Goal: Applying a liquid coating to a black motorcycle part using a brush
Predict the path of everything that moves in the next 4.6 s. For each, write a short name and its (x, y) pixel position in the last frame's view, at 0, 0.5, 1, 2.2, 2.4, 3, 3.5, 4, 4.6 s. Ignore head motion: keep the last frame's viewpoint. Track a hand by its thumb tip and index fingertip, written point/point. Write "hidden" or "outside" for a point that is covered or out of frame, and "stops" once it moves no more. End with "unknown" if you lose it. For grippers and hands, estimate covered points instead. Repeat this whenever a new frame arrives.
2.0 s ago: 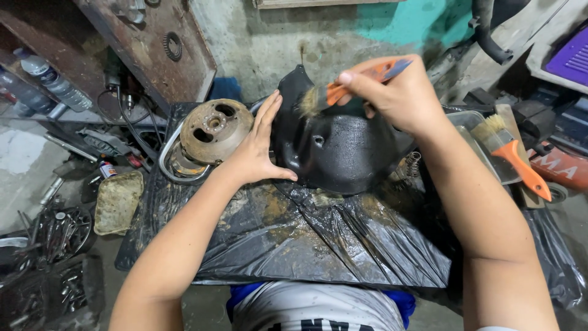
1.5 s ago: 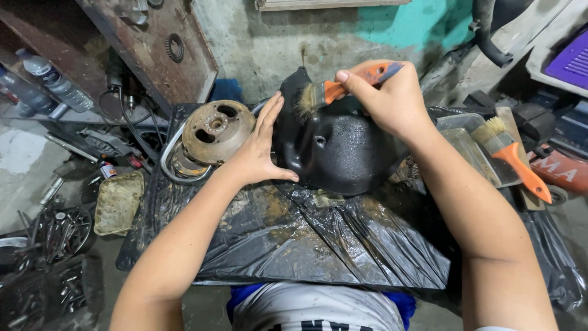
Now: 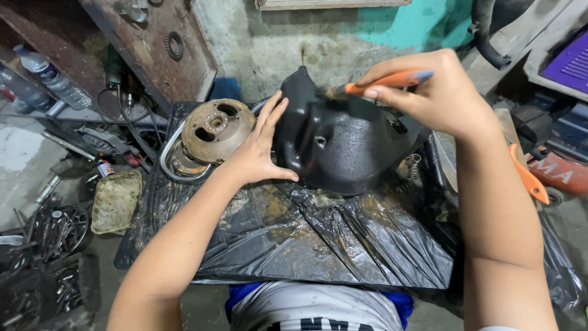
orange paintbrush with blue-tipped handle: (377, 84) (355, 99) (353, 114) (419, 101) (415, 109) (385, 150) (434, 84) (375, 127) (341, 183)
right hand: (365, 94)/(362, 88) (347, 109)/(341, 102) (344, 128)/(337, 118) (409, 111)/(404, 108) (405, 123)/(396, 117) (375, 159)/(368, 158) (416, 89)/(419, 88) (364, 139)/(362, 138) (332, 198)/(336, 191)

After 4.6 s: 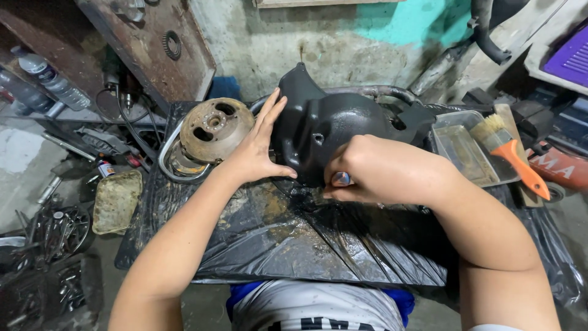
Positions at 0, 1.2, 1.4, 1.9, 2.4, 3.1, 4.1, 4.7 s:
orange paintbrush with blue-tipped handle: (340, 181) (348, 131) (348, 131) (330, 174) (317, 168) (342, 115) (345, 129) (353, 108)
right hand: (330, 196)/(335, 189) (338, 145)/(334, 138) (333, 137)/(335, 136) (315, 189)/(325, 183) (304, 175)/(314, 173) (328, 117)/(333, 116) (328, 129)/(339, 131) (342, 86)/(349, 114)

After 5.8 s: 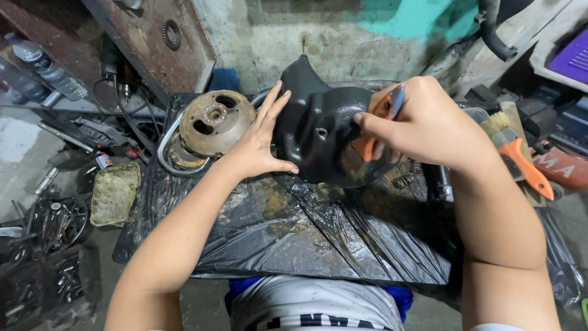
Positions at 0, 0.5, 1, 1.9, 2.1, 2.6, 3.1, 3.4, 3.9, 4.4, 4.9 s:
orange paintbrush with blue-tipped handle: (375, 131) (353, 114) (388, 99) (453, 87) (448, 100) (435, 117) (432, 111) (409, 133) (450, 84) (438, 113) (448, 96)
right hand: (357, 119)/(370, 149) (332, 118)/(343, 116) (370, 89)/(382, 102) (438, 89)/(436, 93) (441, 103)/(431, 105) (433, 128)/(420, 125) (433, 122)/(414, 117) (408, 146)/(392, 146) (441, 72)/(440, 84) (438, 116)/(427, 115) (451, 99)/(439, 96)

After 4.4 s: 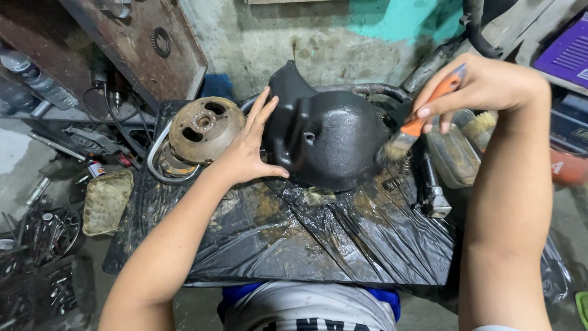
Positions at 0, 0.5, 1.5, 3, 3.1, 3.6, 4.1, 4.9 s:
orange paintbrush with blue-tipped handle: (424, 114) (433, 97) (424, 55) (373, 75) (366, 80) (357, 79) (356, 83) (338, 141)
right hand: (423, 117)/(413, 116) (436, 100)/(425, 98) (449, 5)/(432, 37) (378, 42)/(375, 64) (364, 52)/(367, 71) (347, 62)/(353, 73) (347, 67)/(350, 79) (314, 134)/(335, 149)

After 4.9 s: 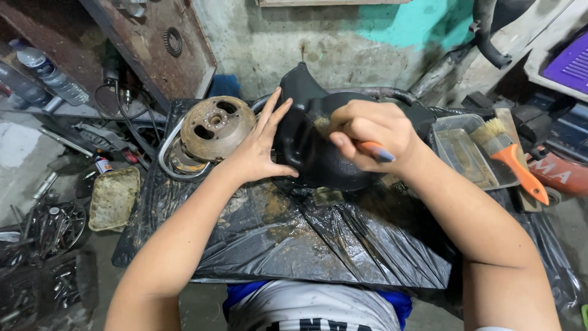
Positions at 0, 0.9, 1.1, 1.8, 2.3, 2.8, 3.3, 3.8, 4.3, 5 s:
orange paintbrush with blue-tipped handle: (354, 141) (398, 87) (401, 72) (428, 84) (419, 90) (409, 70) (392, 70) (409, 76) (422, 87) (423, 81)
right hand: (330, 133)/(350, 149) (402, 57)/(391, 81) (416, 37)/(409, 63) (436, 44)/(433, 73) (412, 50)/(416, 83) (441, 32)/(419, 60) (413, 42)/(404, 63) (435, 28)/(415, 67) (446, 30)/(432, 74) (460, 26)/(433, 69)

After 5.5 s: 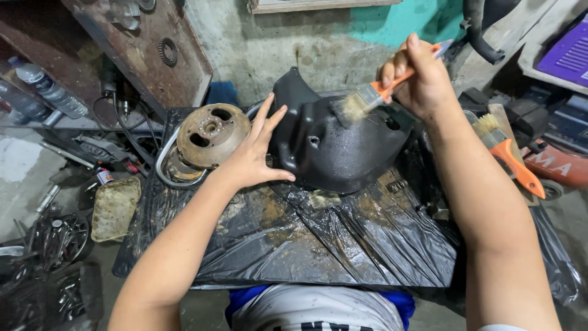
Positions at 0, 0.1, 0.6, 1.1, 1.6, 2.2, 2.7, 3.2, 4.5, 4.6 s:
orange paintbrush with blue-tipped handle: (390, 83) (402, 83) (434, 78) (429, 78) (428, 84) (423, 85) (364, 113) (355, 160) (369, 129) (368, 139)
left hand: (294, 181)/(287, 108) (294, 169)/(284, 107) (279, 154)/(272, 99) (282, 173)/(261, 127) (281, 179)/(261, 127) stops
right hand: (412, 39)/(399, 74) (416, 34)/(408, 76) (435, 29)/(439, 66) (417, 49)/(428, 79) (411, 79)/(421, 100) (400, 76)/(405, 93) (354, 136)/(348, 121) (351, 175)/(336, 173) (354, 146)/(351, 132) (355, 153)/(348, 139)

